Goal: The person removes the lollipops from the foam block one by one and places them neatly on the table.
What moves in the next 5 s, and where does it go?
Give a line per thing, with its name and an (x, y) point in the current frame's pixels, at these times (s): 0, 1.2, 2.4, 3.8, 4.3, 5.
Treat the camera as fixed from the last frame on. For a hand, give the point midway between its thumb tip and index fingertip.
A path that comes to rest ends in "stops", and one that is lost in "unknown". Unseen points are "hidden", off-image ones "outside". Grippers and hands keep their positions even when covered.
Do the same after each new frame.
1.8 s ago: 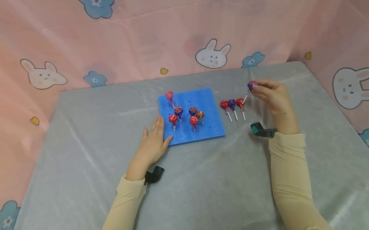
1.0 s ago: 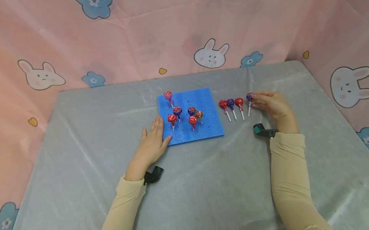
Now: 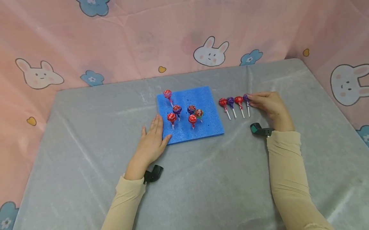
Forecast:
right hand: (253, 97) (250, 97) (249, 96) (251, 97) (252, 95) (246, 90)

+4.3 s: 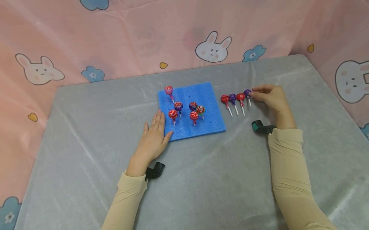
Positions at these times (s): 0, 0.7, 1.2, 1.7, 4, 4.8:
green lollipop: (201, 111) (201, 111) (201, 111) (201, 111) (202, 110) (211, 100)
right hand: (255, 92) (249, 87) (231, 92) (219, 99) (207, 110) (217, 100)

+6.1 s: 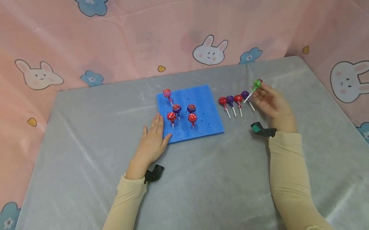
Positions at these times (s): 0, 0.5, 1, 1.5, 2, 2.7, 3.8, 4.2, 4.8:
green lollipop: (257, 86) (260, 89) (251, 99) (251, 100) (253, 97) stops
right hand: (263, 85) (265, 88) (256, 95) (255, 97) (257, 96) (257, 98) (253, 105) (254, 109) (255, 105)

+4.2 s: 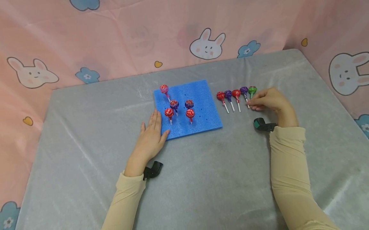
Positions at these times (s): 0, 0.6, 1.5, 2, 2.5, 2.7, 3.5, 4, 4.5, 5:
purple lollipop: (189, 105) (189, 105) (189, 105) (189, 105) (189, 105) (189, 105) (189, 105) (190, 104) (198, 97) (222, 98)
right hand: (252, 104) (253, 100) (246, 94) (217, 99) (203, 103) (198, 105) (196, 105) (197, 104) (205, 96) (230, 96)

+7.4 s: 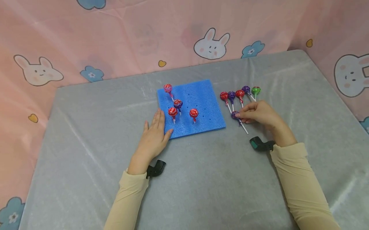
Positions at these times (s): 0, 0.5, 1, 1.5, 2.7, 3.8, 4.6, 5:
right hand: (242, 115) (242, 116) (243, 117) (245, 115) (214, 110) (200, 121) stops

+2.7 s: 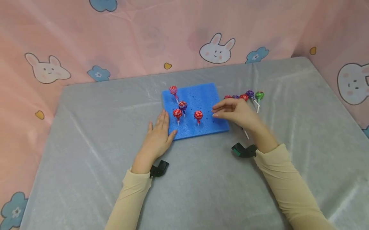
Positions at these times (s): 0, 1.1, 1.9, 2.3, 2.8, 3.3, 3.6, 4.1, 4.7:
red lollipop: (198, 116) (198, 116) (199, 118) (201, 114) (202, 111) (215, 111) (233, 104) (245, 105) (250, 114)
right hand: (218, 113) (204, 123) (203, 123) (204, 121) (205, 119) (218, 119) (236, 114) (250, 115) (256, 121)

